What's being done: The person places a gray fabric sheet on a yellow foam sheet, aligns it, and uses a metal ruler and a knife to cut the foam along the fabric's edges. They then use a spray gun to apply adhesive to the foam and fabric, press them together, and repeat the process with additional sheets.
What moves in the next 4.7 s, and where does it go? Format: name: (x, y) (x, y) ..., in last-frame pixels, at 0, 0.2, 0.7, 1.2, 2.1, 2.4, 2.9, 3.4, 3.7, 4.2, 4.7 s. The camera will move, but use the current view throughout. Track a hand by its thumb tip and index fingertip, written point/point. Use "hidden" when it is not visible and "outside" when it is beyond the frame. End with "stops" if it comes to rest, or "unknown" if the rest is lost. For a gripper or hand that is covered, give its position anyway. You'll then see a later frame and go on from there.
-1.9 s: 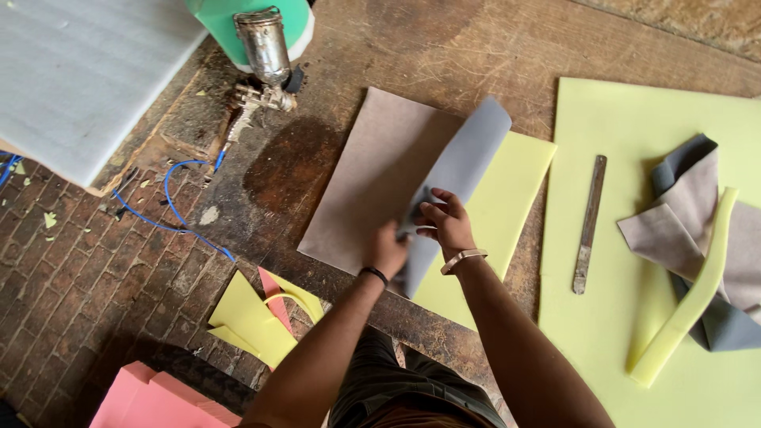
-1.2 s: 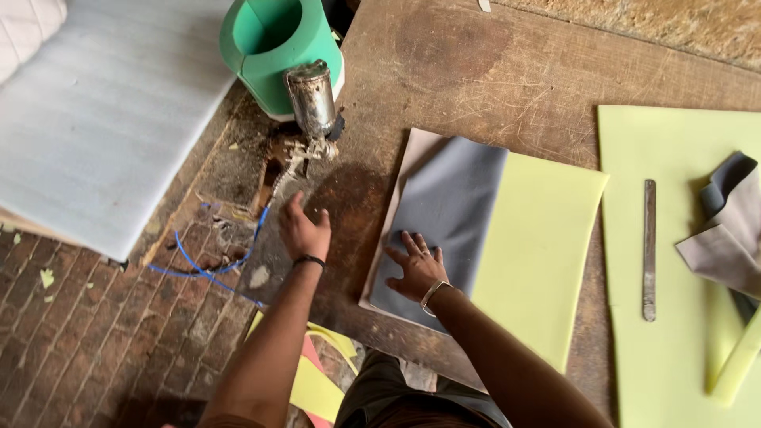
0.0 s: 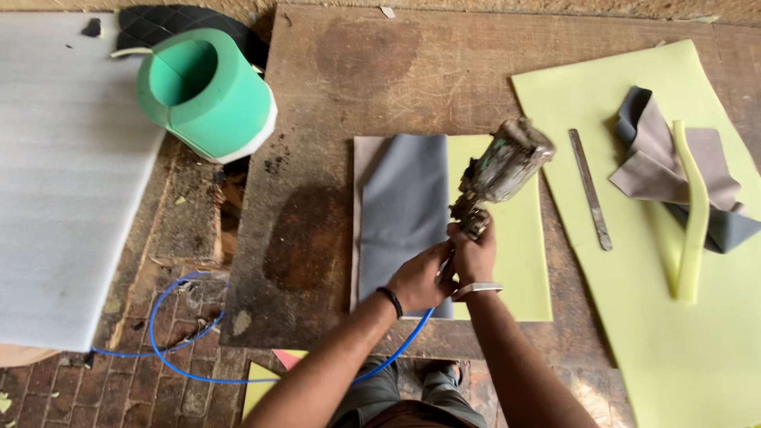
metal spray gun with blue hose: (482, 196) (521, 199) (522, 158) (598, 181) (565, 223) (575, 264) (577, 231) (389, 189) (277, 178) (267, 165) (251, 151)
left hand: (452, 286)/(451, 253) (446, 295)/(438, 247) (434, 306)/(422, 250) (434, 306)/(422, 250) (431, 304)/(422, 249) (433, 304)/(424, 249) (439, 301)/(431, 256) (369, 262)/(369, 245) (238, 225)/(244, 210) (243, 213)/(238, 194) (316, 241)/(324, 231)
right hand: (453, 228)/(471, 207) (495, 228)/(506, 211) (509, 189)/(520, 171) (572, 216)/(576, 210) (550, 266)/(567, 240) (562, 312)/(574, 282) (555, 270)/(581, 245) (371, 248)/(399, 201) (314, 247)/(319, 228) (348, 273)/(371, 239) (380, 261)/(380, 257)

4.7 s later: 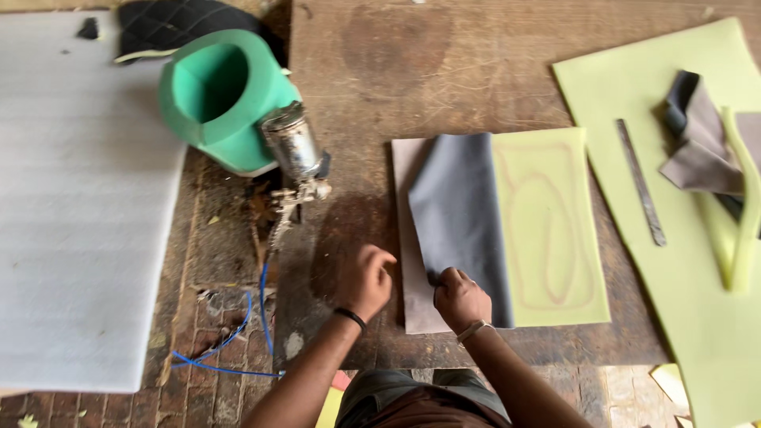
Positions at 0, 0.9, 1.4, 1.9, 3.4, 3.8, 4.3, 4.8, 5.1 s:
gray fabric square: (454, 226) (496, 239) (505, 243) (498, 232) (487, 211) (482, 213) (649, 250) outside outside
left hand: (379, 270)/(386, 260) (563, 281)/(544, 255) (587, 335)/(589, 313) (497, 200)/(481, 196) (464, 176)/(449, 144) (532, 334)/(543, 295) (525, 299)/(567, 285) outside outside
right hand: (447, 288)/(446, 282) (619, 309)/(628, 301) (594, 300)/(593, 296) (518, 292)/(508, 275) (558, 269)/(595, 250) (564, 276)/(587, 255) (732, 356)/(714, 337) outside outside

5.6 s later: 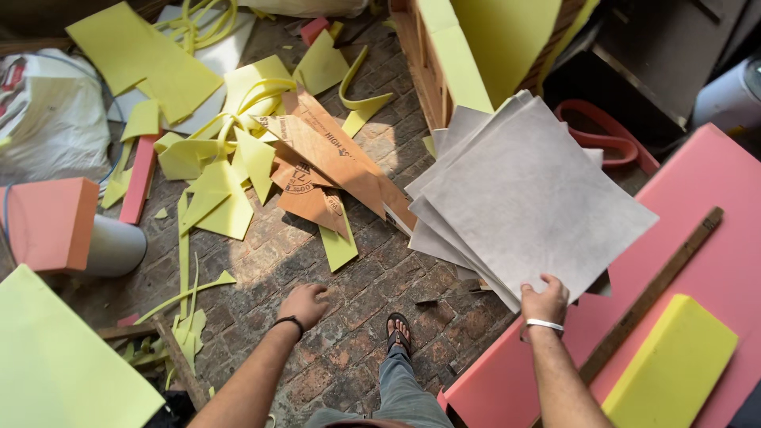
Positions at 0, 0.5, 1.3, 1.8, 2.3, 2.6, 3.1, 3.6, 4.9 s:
large yellow foam sheet: (59, 363) (59, 363) (105, 349) outside outside outside outside outside outside
gray fabric square: (73, 298) (73, 298) (73, 298) (73, 298) (73, 298) (73, 298) (73, 298) (73, 298) outside
long yellow foam strip: (51, 331) (51, 331) (51, 331) (51, 331) (51, 331) outside outside (50, 316) (2, 394)
left hand: (321, 304)/(323, 290) (240, 354)/(222, 359) (139, 419)/outside outside outside outside outside outside outside
right hand: (521, 284)/(543, 277) (366, 201)/(366, 193) (198, 324)/(168, 300) outside outside outside outside (141, 351)/(127, 332) outside

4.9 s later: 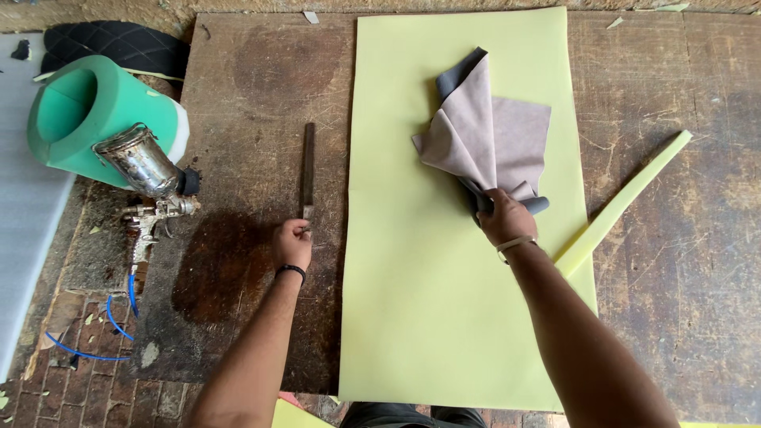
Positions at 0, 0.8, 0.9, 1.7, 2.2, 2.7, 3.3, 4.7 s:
gray fabric square: (485, 140) (398, 239) (395, 242) (468, 247) (444, 279) (437, 292) (442, 296) (453, 303)
long yellow foam strip: (622, 202) (633, 207) (686, 219) (665, 234) stops
long flat metal blade: (308, 178) (298, 190) stops
left hand: (310, 231)/(308, 224) (381, 284)/(375, 273) (376, 292)/(367, 279) (368, 330)/(363, 313) (334, 333)/(337, 331) (339, 351)/(330, 352) (338, 357)/(328, 355) (391, 333)/(368, 298)
right hand: (475, 214)/(486, 187) (560, 264)/(581, 252) (604, 281)/(656, 279) (598, 323)/(599, 321) (558, 368)/(551, 363) (545, 390)/(542, 385) (546, 398)/(541, 389) (387, 249)/(383, 221)

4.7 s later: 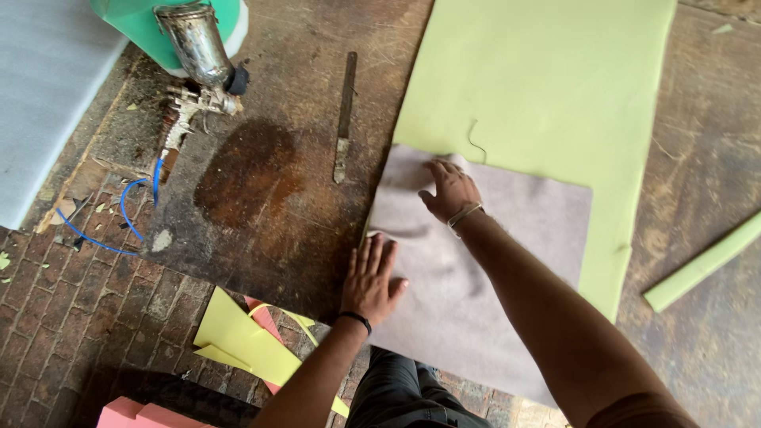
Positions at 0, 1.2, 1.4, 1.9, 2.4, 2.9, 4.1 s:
gray fabric square: (470, 267) (470, 267) (470, 267) (470, 267) (470, 259) (475, 250) (475, 250)
left hand: (406, 276)/(391, 237) (443, 212)/(441, 175) (448, 189)/(442, 151) (449, 183)/(440, 146) (444, 182)/(437, 146) (443, 183)/(437, 146) (392, 205)/(369, 175)
right hand: (423, 192)/(427, 162) (455, 134)/(471, 123) (481, 144)/(491, 141) (559, 189)/(596, 176) (573, 194)/(590, 186) (474, 222)/(497, 188) (440, 303)/(460, 268)

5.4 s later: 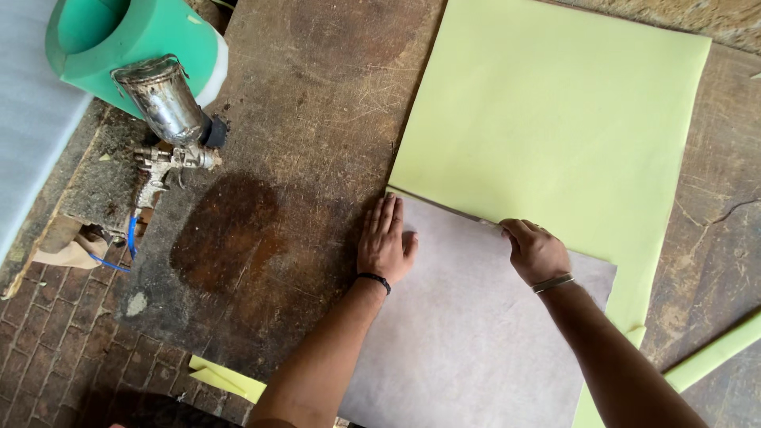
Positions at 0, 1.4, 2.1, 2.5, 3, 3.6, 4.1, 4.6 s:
large yellow foam sheet: (535, 178) (535, 178) (535, 178) (550, 167) (578, 184) stops
long flat metal blade: (452, 210) (495, 222) (709, 288) (675, 292) (617, 343) (604, 321) (606, 317) (601, 315)
left hand: (415, 232)/(395, 193) (408, 232)/(389, 195) (546, 288)/(529, 245) (591, 309)/(588, 267) (596, 306)/(599, 267) stops
right hand: (509, 227)/(503, 224) (566, 240)/(545, 234) outside (681, 378)/(676, 370) (590, 415)/(610, 396) (588, 387)/(602, 366) (587, 384)/(603, 363) (581, 385)/(595, 364)

